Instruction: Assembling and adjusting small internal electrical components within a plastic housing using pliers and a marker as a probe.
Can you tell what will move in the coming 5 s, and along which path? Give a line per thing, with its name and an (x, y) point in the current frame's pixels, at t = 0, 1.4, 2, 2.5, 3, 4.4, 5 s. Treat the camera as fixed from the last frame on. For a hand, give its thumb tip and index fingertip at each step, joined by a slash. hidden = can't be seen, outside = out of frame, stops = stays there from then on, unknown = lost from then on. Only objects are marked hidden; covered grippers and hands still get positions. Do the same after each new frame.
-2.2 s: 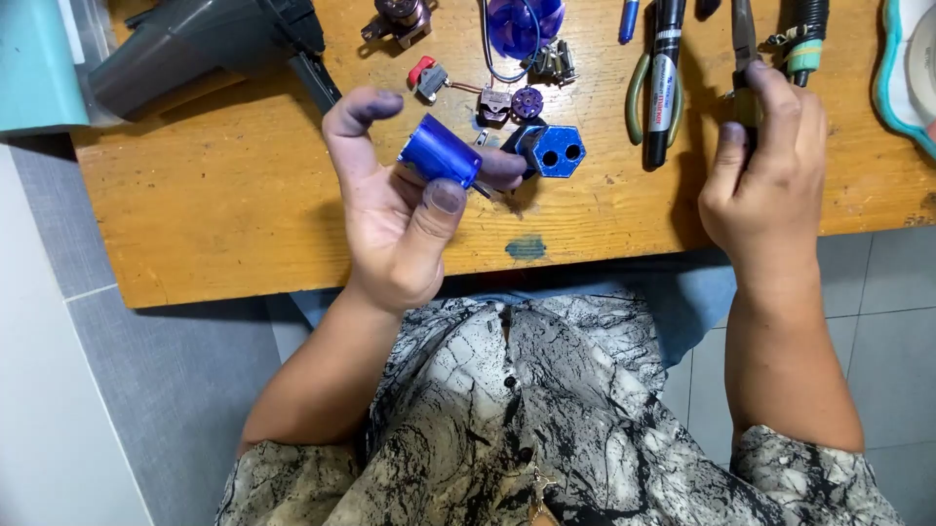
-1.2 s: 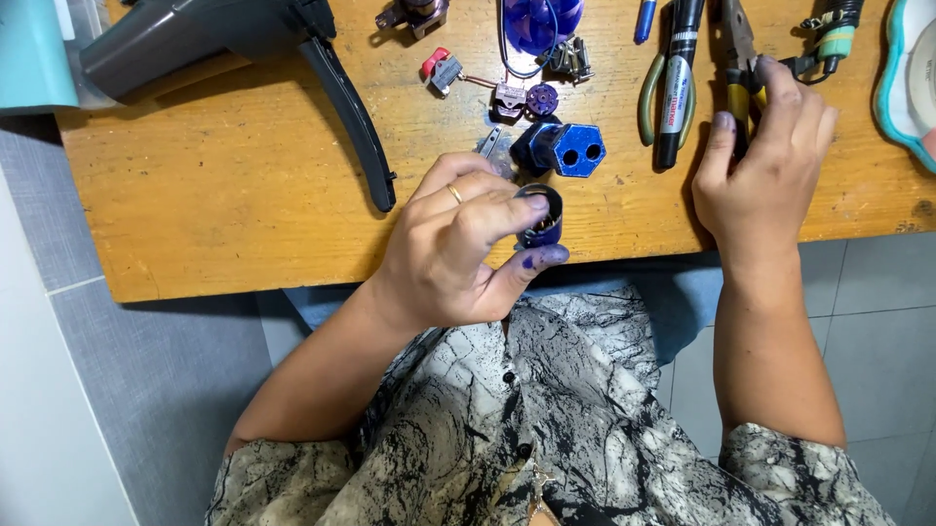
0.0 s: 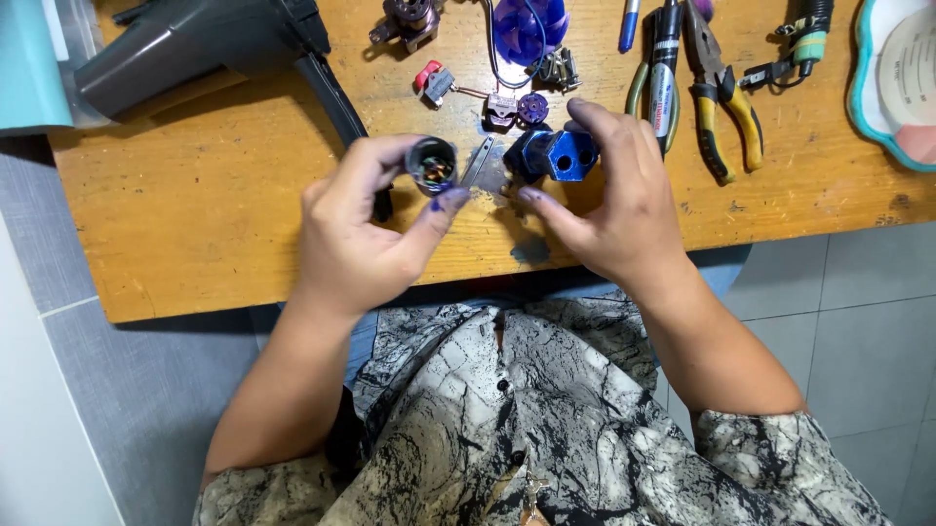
blue cylindrical motor housing: (431, 164) (481, 54) (476, 50) (478, 51) (479, 51) (487, 81) (493, 86)
blue hexagonal metal tool with two holes: (562, 155) (561, 33) (540, 56) (579, 21) outside stops
round purple motor end cap: (532, 107) (532, 107) (532, 107) (532, 107) (532, 107) (546, 54) (562, 59)
left hand: (460, 194)/(431, 153) (468, 89)/(474, 17) (471, 78)/(462, 15) (480, 84)/(466, 23) (480, 78)/(471, 17) (475, 107)/(490, 39) (496, 112)/(494, 47)
right hand: (526, 192)/(578, 106) (624, 32)/(600, 7) (589, 51)/(555, 19) unknown

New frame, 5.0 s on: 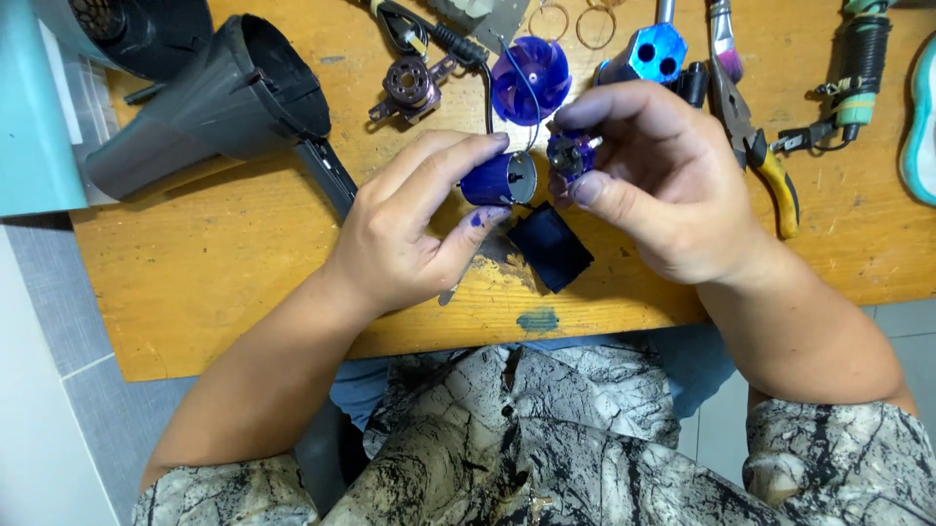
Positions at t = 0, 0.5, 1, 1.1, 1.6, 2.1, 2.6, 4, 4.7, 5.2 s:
blue cylindrical motor housing: (497, 178) (513, 229) (519, 240) (520, 245) (517, 278) (521, 288) (511, 223) (512, 220) (516, 222) (511, 214)
round purple motor end cap: (572, 153) (557, 167) (552, 197) (551, 202) (553, 239) (556, 252) (583, 164) (527, 191) stops
left hand: (501, 202)/(498, 141) (517, 258)/(526, 183) (523, 267)/(537, 200) (516, 273)/(533, 202) (518, 303)/(532, 247) (526, 316)/(537, 262) (516, 249)/(520, 179) (524, 261)/(512, 151) (528, 259)/(523, 151) (530, 255)/(515, 145)
right hand: (578, 186)/(572, 112) (589, 169)/(543, 121) (576, 187)/(549, 168) (572, 199)/(549, 176) (563, 256)/(548, 228) (564, 271)/(555, 248) (598, 182)/(602, 167) (557, 197)/(545, 173) (552, 193)/(547, 170) (548, 207)/(548, 182)

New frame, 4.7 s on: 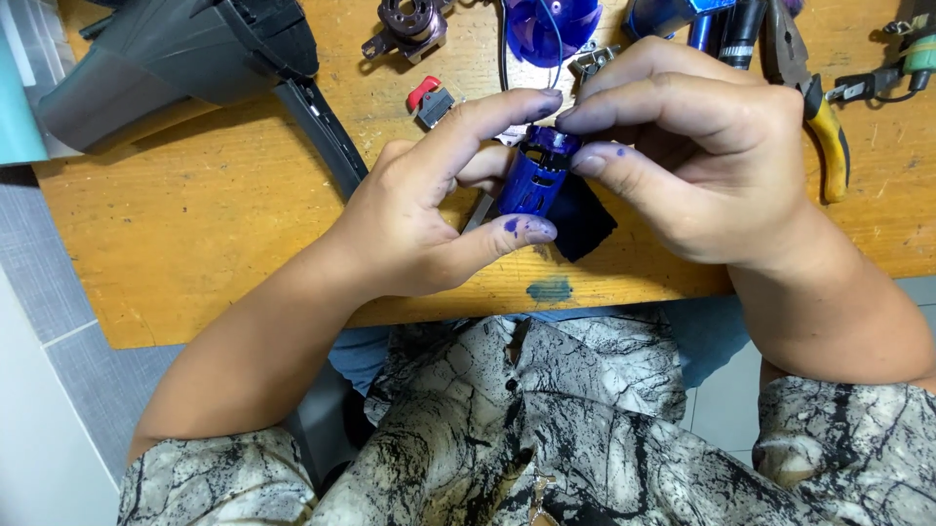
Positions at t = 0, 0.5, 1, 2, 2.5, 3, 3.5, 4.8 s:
blue cylindrical motor housing: (532, 184) (526, 175) (519, 168) (525, 157) (523, 172) stops
round purple motor end cap: (550, 143) (550, 150) (553, 150) (588, 129) (572, 160) (565, 161) (562, 161) (563, 147)
left hand: (545, 227)/(543, 99) (546, 222)/(534, 90) (530, 203)/(526, 89) (532, 201)/(531, 121) (518, 205)/(540, 119) (519, 211)/(534, 127) stops
right hand: (576, 149)/(570, 121) (570, 166)/(571, 136) (562, 179)/(576, 147) (612, 166)/(672, 69) (590, 198)/(665, 109) (591, 200)/(652, 99) (582, 195)/(632, 104) (584, 172)/(592, 133)

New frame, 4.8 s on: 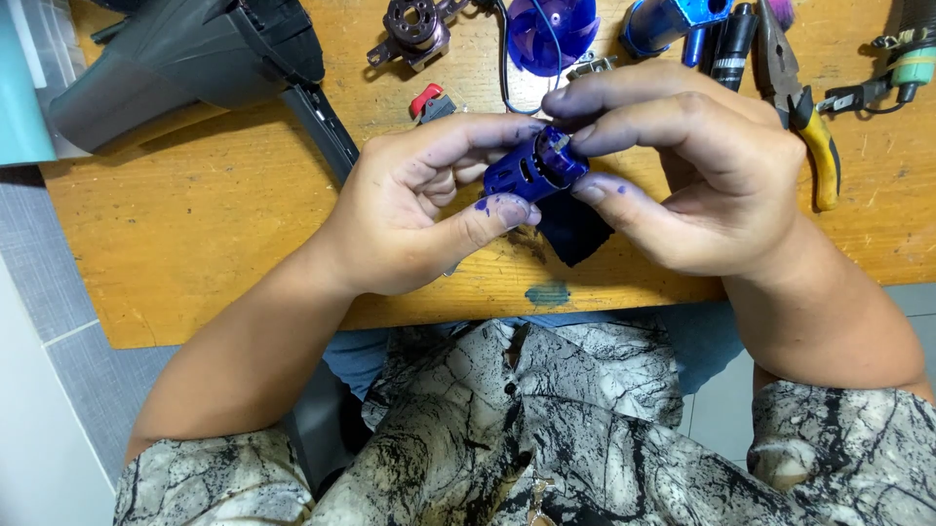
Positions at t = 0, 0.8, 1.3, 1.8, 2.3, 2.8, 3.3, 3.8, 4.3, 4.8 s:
round purple motor end cap: (560, 153) (564, 149) (563, 151) (562, 153) (563, 154) (563, 157) (564, 167) (565, 168) (565, 178) (565, 179)
left hand: (521, 217)/(532, 129) (519, 221)/(521, 143) (521, 222)/(522, 140) (523, 221)/(523, 137) (521, 213)/(524, 135) (522, 214)/(526, 138) (523, 213)/(524, 140) (529, 202)/(527, 140) (518, 185)/(521, 155) (511, 181)/(521, 169)
right hand: (580, 178)/(588, 140) (590, 166)/(593, 131) (588, 172)/(596, 137) (582, 177)/(592, 147) (578, 185)/(592, 155) (573, 194)/(586, 152) (577, 193)/(589, 168) (582, 190)/(583, 179) (570, 201)/(581, 181) (562, 200)/(581, 180)

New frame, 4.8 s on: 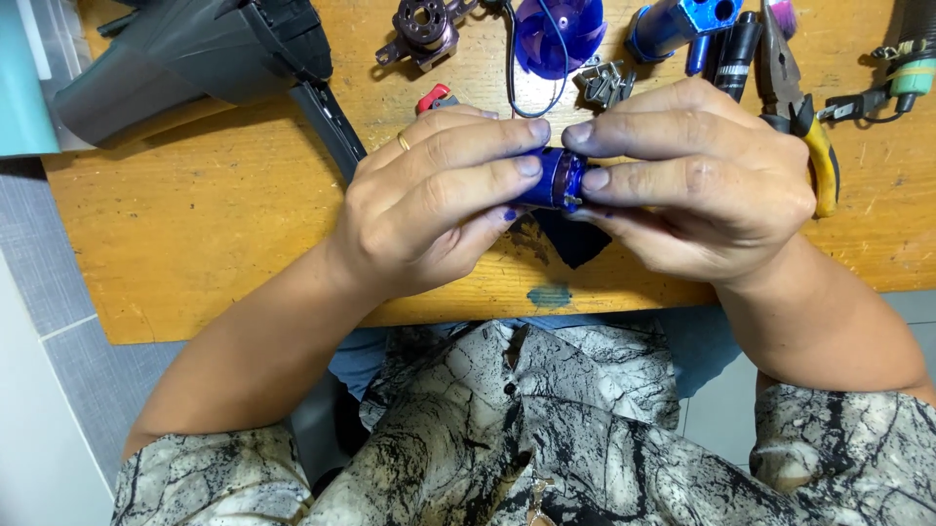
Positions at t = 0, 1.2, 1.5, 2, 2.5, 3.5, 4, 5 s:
blue cylindrical motor housing: (538, 177) (525, 158) (523, 160) (526, 167) (525, 172) (521, 184) (509, 176) (466, 111)
round purple motor end cap: (572, 181) (564, 149) (564, 151) (568, 145) (569, 153) (529, 149) (514, 145) (461, 73)
black marker pen: (737, 56) (737, 56) (737, 56) (737, 56) (737, 56) (737, 56) (737, 56) (671, 149)
left hand: (518, 183)/(529, 171) (529, 194)/(524, 125) (531, 195)/(529, 126) (545, 210)/(515, 125) (543, 222)/(522, 136) (561, 240)/(530, 144) (545, 228)/(516, 138) (500, 156)/(462, 80)
right hand: (568, 202)/(588, 182) (566, 186)/(584, 154) (568, 178)/(585, 155) (577, 166)/(593, 152) (580, 178)/(593, 156) (557, 156)/(555, 146) (858, 97)/(871, 90) (625, 208)/(642, 201)

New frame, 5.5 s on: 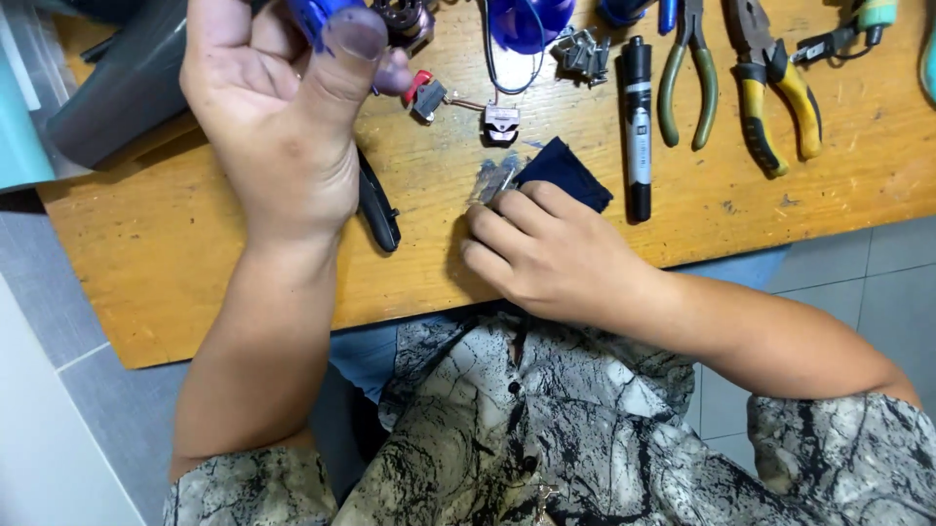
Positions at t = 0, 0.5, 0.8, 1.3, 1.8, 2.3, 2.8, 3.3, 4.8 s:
blue cylindrical motor housing: (314, 18) (484, 104) (488, 110) (521, 167) (553, 199) (502, 233) (479, 212) (507, 231) (541, 182)
round purple motor end cap: (463, 58) (480, 68) (485, 75) (525, 136) (560, 174) (519, 216) (492, 195) (524, 213) (547, 156)
black marker pen: (638, 129) (638, 129) (638, 129) (661, 107) (648, 95) (648, 95) (641, 95) (643, 81) (657, 130)
metal tweezers: (502, 181) (557, 190) (586, 147) (606, 170) (606, 170) (597, 165) (610, 142) (613, 144) (611, 152)
left hand: (374, 29)/outside (525, 148)/(479, 66) (525, 155)/(485, 74) (539, 214)/(527, 138) (579, 244)/(563, 175) (515, 283)/(515, 227) (491, 263)/(497, 200) (515, 284)/(520, 220) (555, 223)/(543, 147)
right hand: (481, 248)/(476, 238) (581, 197)/(580, 180) (588, 161)/(598, 154) (668, 161)/(694, 112) (709, 126)/(731, 75) (592, 221)/(588, 144) (629, 162)/(625, 135) (635, 155)/(640, 108) (819, 113)/(823, 103)

